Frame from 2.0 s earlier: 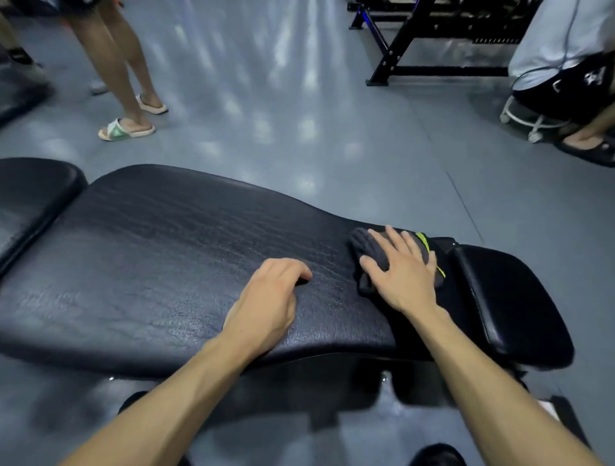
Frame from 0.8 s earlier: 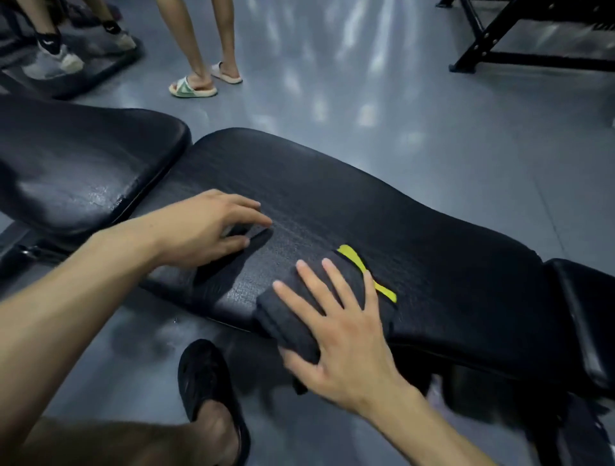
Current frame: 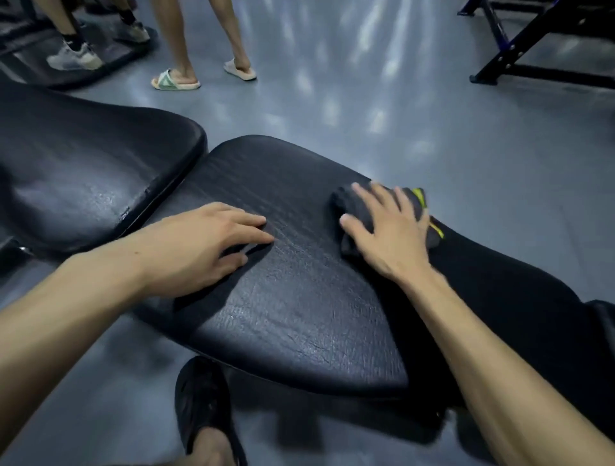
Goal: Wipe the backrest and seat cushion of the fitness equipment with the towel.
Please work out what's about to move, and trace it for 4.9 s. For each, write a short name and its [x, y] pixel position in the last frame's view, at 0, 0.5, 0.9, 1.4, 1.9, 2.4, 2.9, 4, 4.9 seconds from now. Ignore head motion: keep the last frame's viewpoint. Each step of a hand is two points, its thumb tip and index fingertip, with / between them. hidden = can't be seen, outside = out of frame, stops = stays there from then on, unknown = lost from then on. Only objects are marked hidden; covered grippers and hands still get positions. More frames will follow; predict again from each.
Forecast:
dark gray towel with yellow trim: [381, 219] [318, 198] [338, 216] [321, 351] [199, 246] [280, 218] [214, 160] [206, 273] [93, 163]
left hand: [252, 252]/[281, 230] [208, 222]/[233, 200] [177, 229]/[209, 214] [95, 256]/[138, 238] [54, 233]/[113, 208] [77, 236]/[122, 219] [41, 181]/[89, 169] outside/[46, 205] outside
right hand: [344, 214]/[356, 184] [278, 206]/[285, 168] [299, 218]/[309, 180] [283, 412]/[280, 330] [156, 262]/[149, 214] [250, 225]/[248, 186] [180, 172]/[172, 144] [170, 330]/[152, 264] [76, 179]/[57, 140]

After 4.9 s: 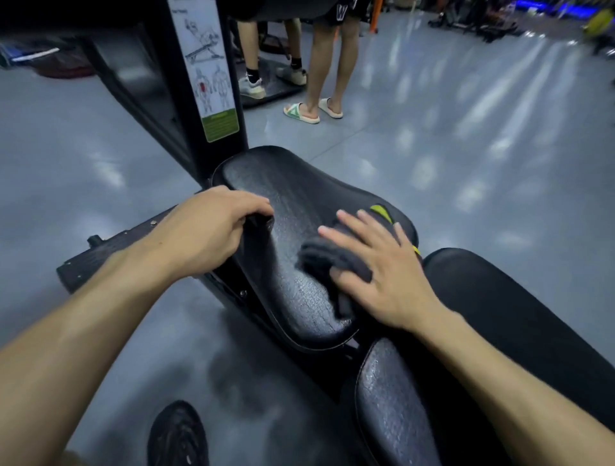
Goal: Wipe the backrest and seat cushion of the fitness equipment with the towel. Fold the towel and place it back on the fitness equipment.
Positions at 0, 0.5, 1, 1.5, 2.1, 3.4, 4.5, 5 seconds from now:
dark gray towel with yellow trim: [351, 258] [289, 270] [265, 241] [243, 139] [359, 265] outside [470, 211] outside
left hand: [237, 218]/[273, 211] [219, 222]/[260, 213] [169, 215]/[199, 176] [137, 201]/[157, 145] [240, 261]/[277, 233] outside/[521, 350] [387, 250]/[399, 252] outside
right hand: [333, 269]/[325, 225] [265, 330]/[237, 274] [233, 300]/[210, 253] [233, 142]/[246, 143] [321, 270]/[336, 219] unknown

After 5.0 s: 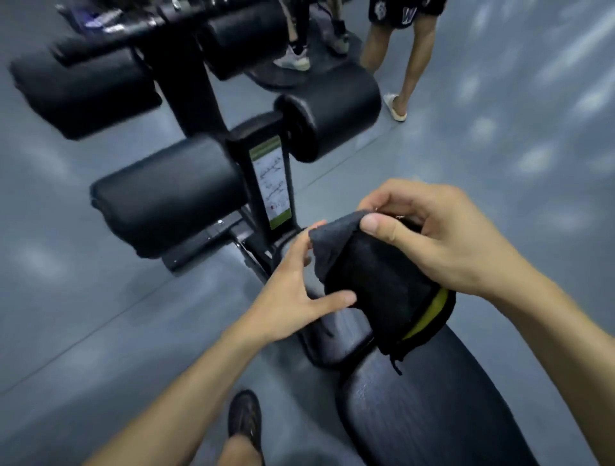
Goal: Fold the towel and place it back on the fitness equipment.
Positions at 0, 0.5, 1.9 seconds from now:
dark gray towel with yellow trim: [382, 281] outside [103, 43]
left hand: [356, 291]/[330, 229] outside [81, 43]/[85, 30]
right hand: [365, 216]/[363, 220] outside [115, 52]/[100, 2]

